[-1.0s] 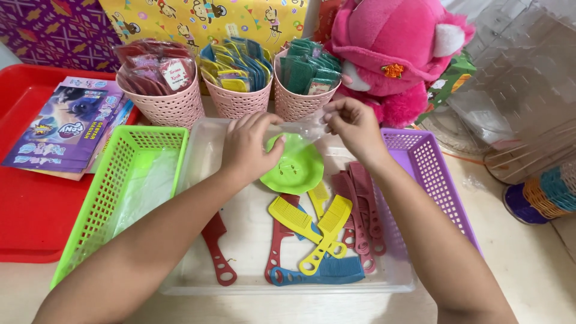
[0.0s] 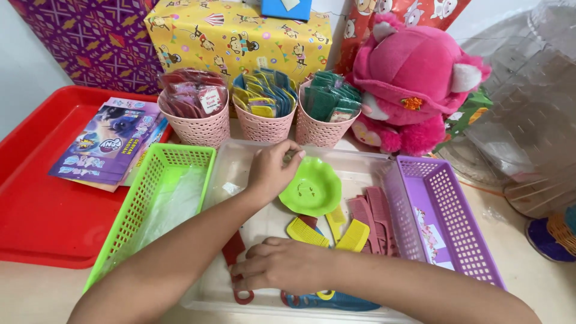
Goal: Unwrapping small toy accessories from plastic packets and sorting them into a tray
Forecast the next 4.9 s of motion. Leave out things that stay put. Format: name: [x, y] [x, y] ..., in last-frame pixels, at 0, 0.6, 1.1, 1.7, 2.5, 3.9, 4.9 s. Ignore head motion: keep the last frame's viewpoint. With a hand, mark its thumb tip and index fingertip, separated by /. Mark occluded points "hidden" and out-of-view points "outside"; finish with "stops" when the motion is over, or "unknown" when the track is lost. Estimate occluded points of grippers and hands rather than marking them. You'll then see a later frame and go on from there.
red plastic comb: [238, 263] [257, 259] [364, 145] [371, 143] [361, 141] stops
clear plastic sleeve: [288, 159] [290, 160] [300, 158] stops
right hand: [264, 282]/[236, 285] [263, 276]/[273, 279] [397, 128]/[400, 128] [394, 135]/[396, 125] [391, 137]/[404, 123] [390, 139]/[400, 125] [390, 140]/[401, 127]

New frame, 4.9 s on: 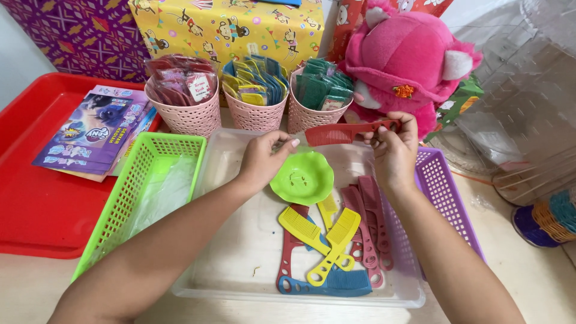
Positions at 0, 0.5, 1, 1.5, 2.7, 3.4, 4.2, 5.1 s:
red plastic comb: [351, 131] [350, 136] [342, 136] [321, 148] [318, 154] [314, 155] [313, 156] [310, 150]
clear plastic sleeve: [292, 144] [294, 146] [298, 150] [305, 155] [315, 157] [320, 152] [323, 151] [328, 138]
left hand: [293, 142]/[295, 143] [295, 145]/[296, 144] [301, 151]/[299, 143] [303, 159]/[306, 148] [309, 168]/[308, 153] [310, 164]/[310, 155] [310, 165]/[311, 160] [301, 161]/[303, 139]
right hand: [381, 128]/[392, 115] [379, 129]/[388, 113] [370, 127]/[384, 110] [346, 139]/[358, 123] [352, 137]/[355, 129] [339, 145]/[345, 128] [342, 140]/[346, 128] [366, 120]/[366, 118]

